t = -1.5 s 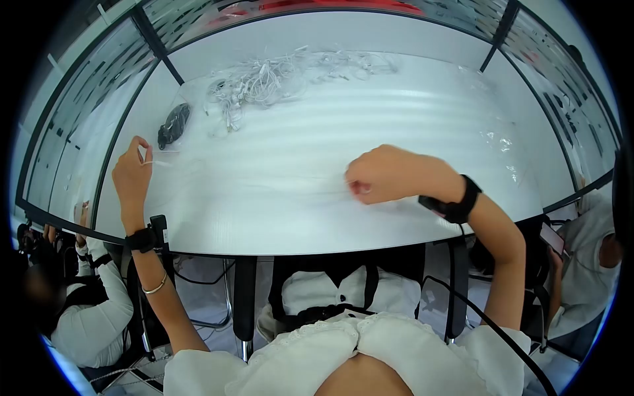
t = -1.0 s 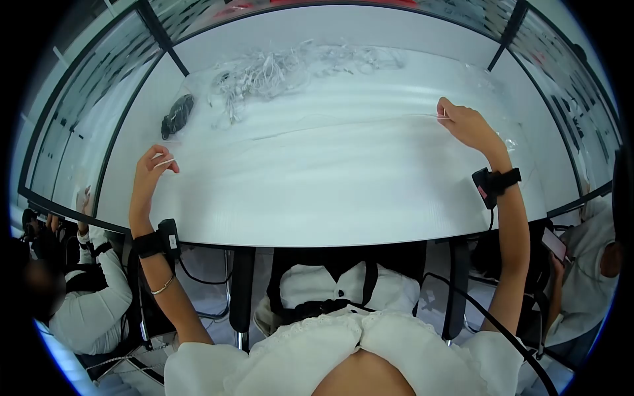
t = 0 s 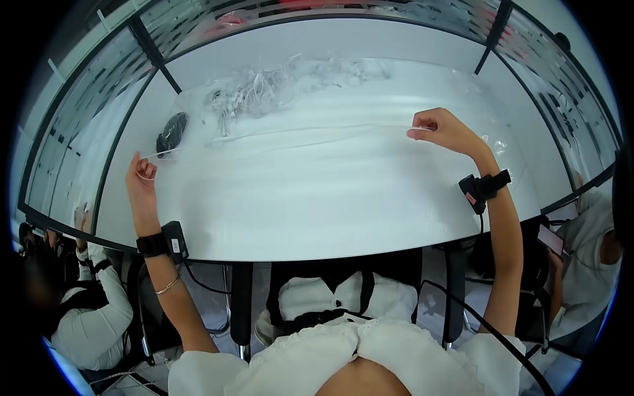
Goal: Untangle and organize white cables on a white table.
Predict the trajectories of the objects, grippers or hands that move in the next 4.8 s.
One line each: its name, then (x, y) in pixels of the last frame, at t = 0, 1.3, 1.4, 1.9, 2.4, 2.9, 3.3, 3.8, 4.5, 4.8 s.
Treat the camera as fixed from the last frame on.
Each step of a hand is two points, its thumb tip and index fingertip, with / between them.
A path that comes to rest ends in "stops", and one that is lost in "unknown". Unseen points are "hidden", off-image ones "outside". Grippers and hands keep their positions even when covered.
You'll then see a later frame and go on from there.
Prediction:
white wired earphones: (282, 132) (290, 149) (291, 152) (271, 149) (288, 133) (288, 113) (302, 101) (312, 75) (291, 32) (268, 39)
left hand: (136, 153)/(137, 168) (141, 162)/(140, 175) (143, 161)/(142, 173) (164, 165)/(155, 160) (188, 128)/(177, 112) (260, 131)/(255, 144) (227, 97)/(220, 116) (274, 22)/(271, 39) (223, 8)/(226, 20) (192, 18)/(195, 30)
right hand: (411, 138)/(423, 138) (412, 147)/(406, 140) (412, 149)/(406, 141) (411, 135)/(411, 138) (413, 91)/(408, 100) (438, 79)/(430, 89) (425, 116)/(414, 116) (404, 141)/(395, 136) (359, 57)/(380, 86) (369, 78)/(383, 100)

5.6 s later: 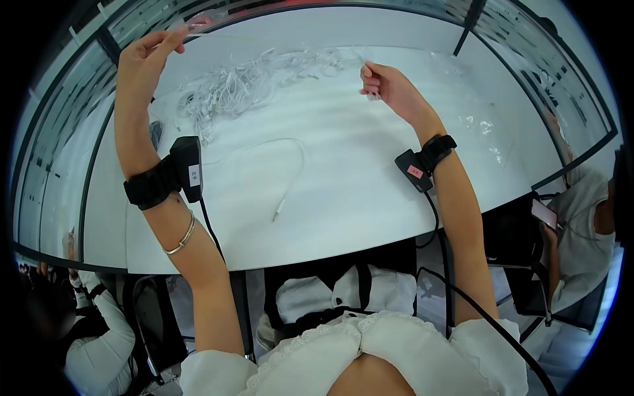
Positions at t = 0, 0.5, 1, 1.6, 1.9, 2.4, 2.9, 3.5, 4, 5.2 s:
white wired earphones: (263, 40) (262, 41) (211, 103) (190, 131) (252, 117) (299, 124) (336, 118) (325, 104) (340, 106) (348, 55)
left hand: (183, 27)/(176, 50) (176, 28)/(170, 53) (114, 69)/(109, 86) (102, 87)/(95, 98) (148, 75)/(144, 98) (281, 92)/(300, 70) (341, 121)/(339, 102) (323, 94)/(310, 103) (332, 92)/(326, 99) (226, 43)/(200, 77)
right hand: (368, 62)/(375, 80) (365, 65)/(372, 82) (306, 142)/(321, 137) (283, 179)/(290, 171) (313, 151)/(330, 157) (333, 140)/(348, 151) (348, 126)/(349, 134) (339, 122)/(320, 123) (343, 86)/(323, 99) (490, 84)/(487, 98)

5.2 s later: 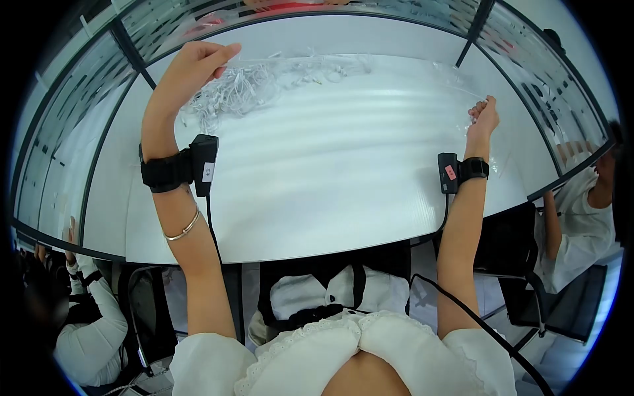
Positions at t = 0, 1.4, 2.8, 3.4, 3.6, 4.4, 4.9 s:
white wired earphones: (352, 62) (343, 124) (299, 97) (305, 120) (303, 123) (294, 117) (318, 108)
left hand: (239, 46)/(212, 75) (339, 132)/(321, 148) (260, 93)/(265, 99) (296, 108)/(312, 107) (290, 105)/(307, 107) (299, 119)/(297, 123) (298, 103)/(295, 127)
right hand: (489, 95)/(485, 108) (345, 84)/(345, 104) (327, 80)/(318, 92) (308, 96)/(300, 116) (307, 97)/(297, 115) (295, 103)/(292, 121) (313, 96)/(301, 126)

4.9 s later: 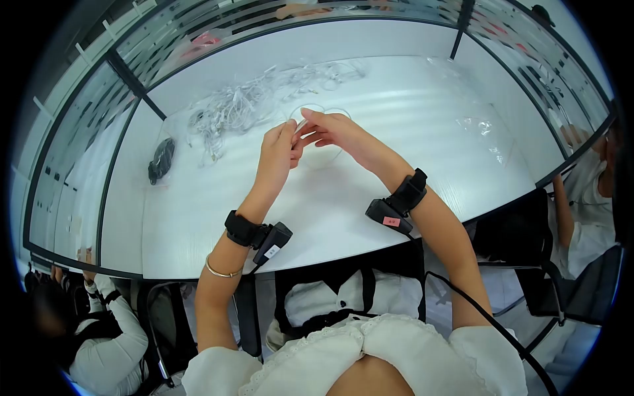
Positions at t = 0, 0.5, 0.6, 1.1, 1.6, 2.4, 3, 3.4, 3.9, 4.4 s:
white wired earphones: (312, 121) (345, 128) (361, 127) (380, 117) (329, 116) (328, 184) (352, 161) (325, 92) (326, 121) (305, 132)
left hand: (293, 119)/(293, 142) (331, 140)/(318, 169) (344, 152)/(326, 177) (335, 143)/(312, 167) (319, 107)/(292, 137) (266, 195)/(231, 216) (293, 166)/(259, 188) (317, 121)/(309, 154) (334, 135)/(322, 162) (300, 137)/(310, 158)
right hand: (305, 110)/(299, 140) (362, 69)/(370, 92) (391, 61)/(400, 86) (453, 59)/(453, 82) (347, 101)/(331, 68) (384, 166)/(387, 197) (412, 140)/(415, 161) (382, 66)/(368, 91) (334, 128)/(343, 132) (327, 158)/(327, 149)

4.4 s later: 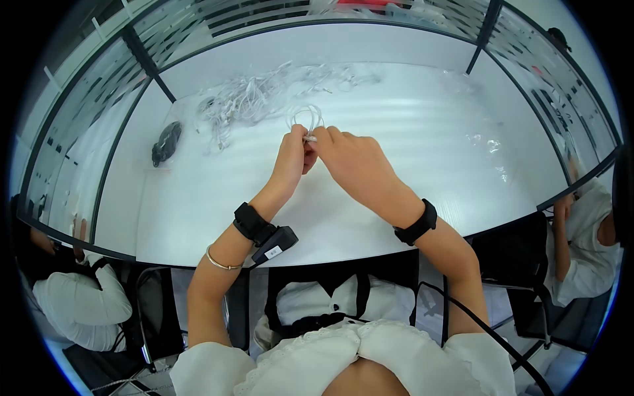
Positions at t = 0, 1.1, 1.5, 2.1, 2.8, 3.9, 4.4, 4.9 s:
white wired earphones: (307, 124) (335, 153) (319, 143) (337, 149) (327, 133) (306, 132) (312, 141) (314, 140)
left hand: (302, 128)/(309, 149) (328, 162)/(318, 161) (322, 138)/(330, 154) (341, 156)/(334, 168) (335, 138)/(333, 155) (320, 135)/(324, 159) (328, 146)/(328, 166) (329, 156)/(331, 163)
right hand: (325, 150)/(327, 142) (331, 128)/(331, 136) (333, 141)/(334, 146) (353, 109)/(349, 107) (362, 98)/(343, 93) (322, 135)/(320, 133) (325, 144)/(327, 143) (325, 143)/(331, 140)

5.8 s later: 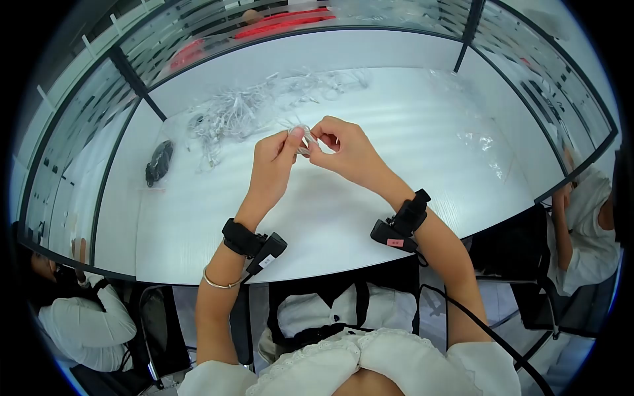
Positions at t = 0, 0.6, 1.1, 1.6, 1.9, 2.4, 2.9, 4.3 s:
white wired earphones: (304, 139) (305, 136) (304, 131) (304, 135) (304, 146) (295, 139) (297, 156) (310, 141)
left hand: (299, 128)/(306, 150) (299, 131)/(308, 150) (298, 128)/(306, 141) (291, 122)/(306, 147) (297, 133)/(308, 156) (281, 121)/(299, 147) (292, 128)/(297, 156) (291, 129)/(309, 144)
right hand: (310, 150)/(319, 146) (307, 149)/(317, 147) (308, 142)/(317, 138) (305, 143)/(313, 139) (307, 152)/(321, 159) (299, 152)/(304, 147) (305, 175)/(304, 165) (317, 136)/(317, 142)

